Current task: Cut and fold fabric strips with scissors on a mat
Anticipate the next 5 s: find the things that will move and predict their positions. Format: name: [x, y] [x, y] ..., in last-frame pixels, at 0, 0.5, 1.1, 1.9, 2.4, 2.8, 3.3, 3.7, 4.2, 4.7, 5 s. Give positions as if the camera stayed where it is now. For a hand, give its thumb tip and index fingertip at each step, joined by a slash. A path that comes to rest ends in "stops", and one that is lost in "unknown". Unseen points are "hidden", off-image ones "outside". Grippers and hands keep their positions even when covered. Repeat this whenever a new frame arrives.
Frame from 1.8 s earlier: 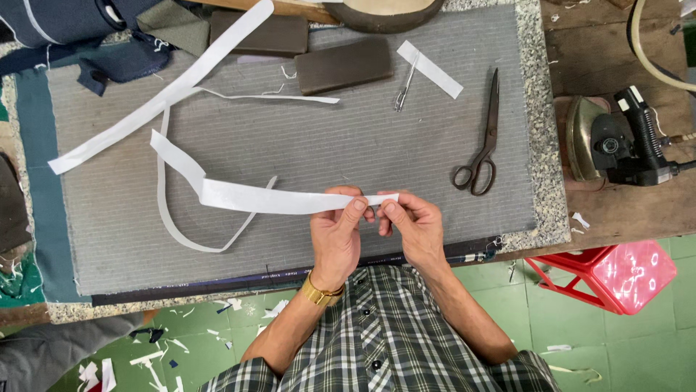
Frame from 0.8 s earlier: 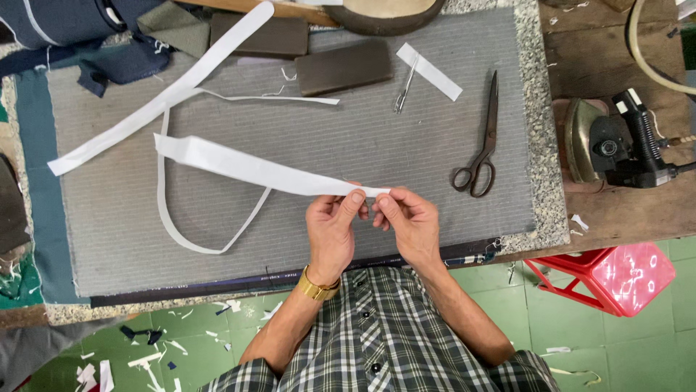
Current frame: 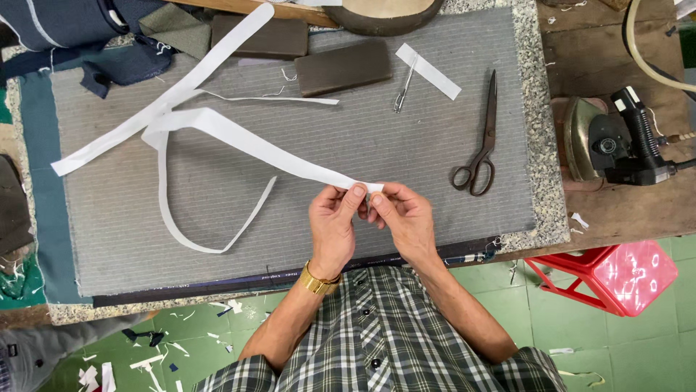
large dark tailor's scissors: [486, 148] [486, 148] [486, 146] [477, 129] [450, 192] [389, 222] [375, 226] [374, 224] [370, 223] stops
long white fabric strip with pointed tip: [248, 142] [255, 150] [224, 151] [223, 145] [204, 150] [204, 143] [183, 140] [184, 146] [176, 148] stops
left hand: [364, 185]/[364, 190] [368, 187]/[366, 192] [338, 181]/[336, 185] [343, 185]/[341, 192] [332, 180]/[330, 185] [331, 167]/[329, 171] [319, 165]/[316, 177] [319, 165]/[319, 173] [316, 171]/[316, 176] stops
right hand: [376, 196]/[371, 190] [374, 196]/[371, 194] [473, 175]/[485, 154] [471, 150]/[477, 160] [460, 232]/[447, 209] [407, 277]/[395, 239] [396, 277]/[389, 241] [393, 275]/[389, 239] [389, 275]/[390, 234] stops

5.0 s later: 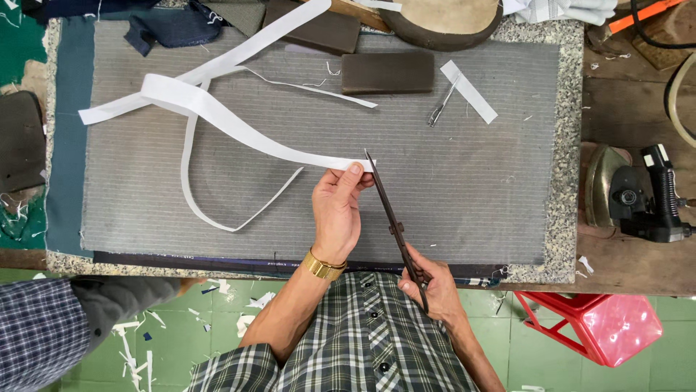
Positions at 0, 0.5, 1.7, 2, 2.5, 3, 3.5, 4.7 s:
large dark tailor's scissors: [396, 229] [395, 228] [396, 226] [396, 226] [396, 226] [428, 204] [521, 142] [518, 146]
long white fabric strip with pointed tip: [228, 122] [227, 117] [230, 117] [229, 116] [230, 113] [239, 100] [363, 55] [363, 55]
long white fabric strip with rounded tip: [195, 208] [195, 208] [195, 208] [195, 208] [195, 208] [195, 208] [195, 208] [262, 175]
left hand: [358, 167]/[356, 171] [355, 167]/[353, 173] [358, 166]/[357, 169] [358, 165]/[356, 169] [359, 164]/[358, 167] [367, 169]/[364, 176] [315, 214]/[307, 202] [357, 176]/[353, 173]
right hand: [400, 283]/[404, 241] [401, 280]/[402, 244] [400, 280]/[404, 241] [399, 278]/[404, 241] [396, 275]/[402, 239] [411, 247]/[428, 221] [502, 170]/[519, 160] [465, 103]/[478, 87]

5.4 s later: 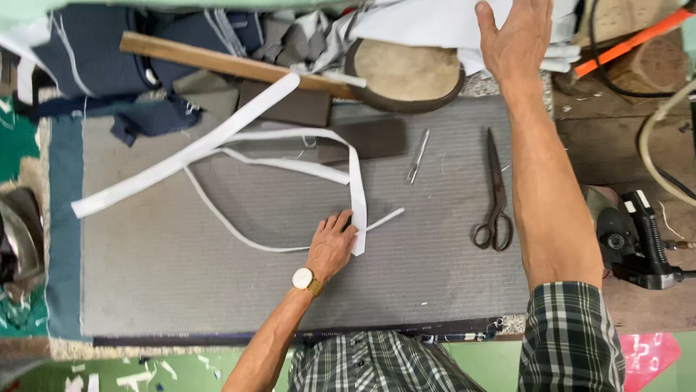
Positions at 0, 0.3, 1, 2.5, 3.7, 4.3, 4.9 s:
long white fabric strip with pointed tip: [332, 135] [332, 135] [341, 133] [356, 228] [347, 222] stops
long white fabric strip with rounded tip: [261, 247] [263, 246] [228, 277] [337, 317] [326, 292] [299, 270] [314, 275]
left hand: [352, 236]/[352, 233] [336, 252]/[337, 241] [297, 246]/[300, 225] [382, 313]/[373, 320] [368, 306]/[356, 306] [341, 279]/[344, 265] [395, 301]/[396, 270]
right hand: [480, 11]/outside [414, 153]/[420, 146] [363, 226]/[365, 214] [463, 275]/[458, 258] [429, 271]/[425, 265] [431, 266]/[443, 259] [423, 285]/[432, 268]

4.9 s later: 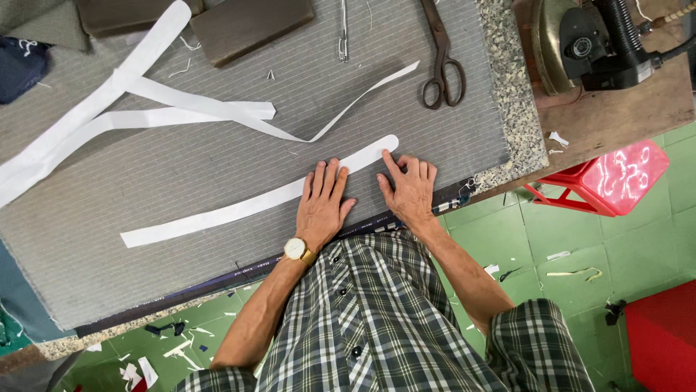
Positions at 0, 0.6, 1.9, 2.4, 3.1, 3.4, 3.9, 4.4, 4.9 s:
long white fabric strip with pointed tip: [272, 131] [272, 131] [272, 131] [293, 163] [286, 223] [278, 216] [283, 177] [314, 204] [343, 237]
left hand: [356, 200]/[347, 168] [358, 199]/[346, 168] [377, 179]/[364, 152] [326, 161]/[321, 165] [309, 229]/[300, 234] [268, 235]/[266, 239] [225, 211]/[212, 185] [339, 201]/[319, 167] [348, 182]/[352, 180]
right hand: [379, 174]/[383, 151] [407, 173]/[407, 160] [408, 162]/[401, 156] [371, 165]/[361, 148] [387, 140]/[378, 133] [406, 123]/[396, 125] [404, 130]/[409, 107] [372, 149]/[365, 114] [375, 138]/[358, 129]

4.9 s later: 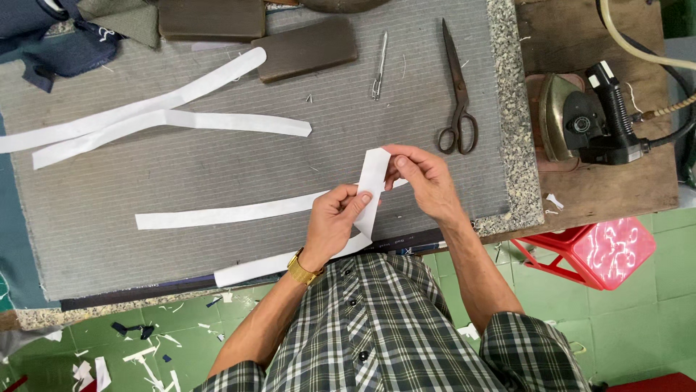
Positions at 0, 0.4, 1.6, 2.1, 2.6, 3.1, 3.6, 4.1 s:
long white fabric strip with pointed tip: [353, 245] [354, 246] [221, 159] [192, 152] [185, 166] [185, 166] [198, 157] [214, 163]
left hand: [367, 195]/[370, 194] [366, 195]/[368, 197] [200, 177]/[191, 161] [322, 189]/[314, 161] [306, 189]/[295, 165] [305, 193]/[294, 169] [247, 170]/[228, 144] [242, 170]/[237, 148]
right hand: [399, 160]/[384, 149] [375, 173]/[370, 157] [338, 162]/[344, 158] [349, 173]/[350, 159] [328, 200]/[327, 176] [330, 207]/[326, 185] [367, 175]/[364, 164] [344, 167]/[344, 152]

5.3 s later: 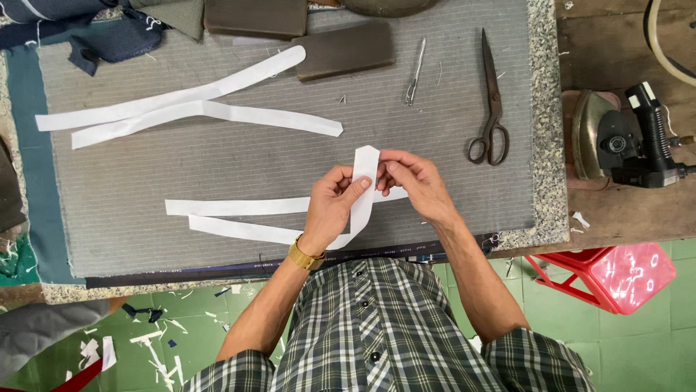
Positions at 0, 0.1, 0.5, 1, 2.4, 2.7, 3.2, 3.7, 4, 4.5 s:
large dark tailor's scissors: [493, 107] [493, 107] [493, 107] [496, 114] [368, 204] [371, 204] [373, 205] [373, 204] [420, 157] [468, 115]
long white fabric strip with pointed tip: [321, 242] [321, 241] [318, 242] [314, 235] [301, 238] [300, 239] [302, 239] [301, 237] [298, 237] [291, 238]
left hand: [367, 179]/[364, 179] [367, 179]/[365, 180] [351, 174]/[353, 175] [345, 173]/[343, 176] [319, 167]/[320, 179] [321, 168]/[321, 179] [322, 169]/[323, 180] [326, 168]/[327, 178] [325, 167]/[327, 172] [335, 175]/[338, 172]
right hand: [390, 165]/[377, 154] [387, 164]/[377, 154] [424, 148]/[431, 129] [480, 151]/[493, 125] [370, 255]/[366, 223] [371, 253]/[367, 222] [373, 252]/[368, 222] [371, 251]/[367, 224] [399, 202]/[405, 186] [452, 149]/[462, 133]

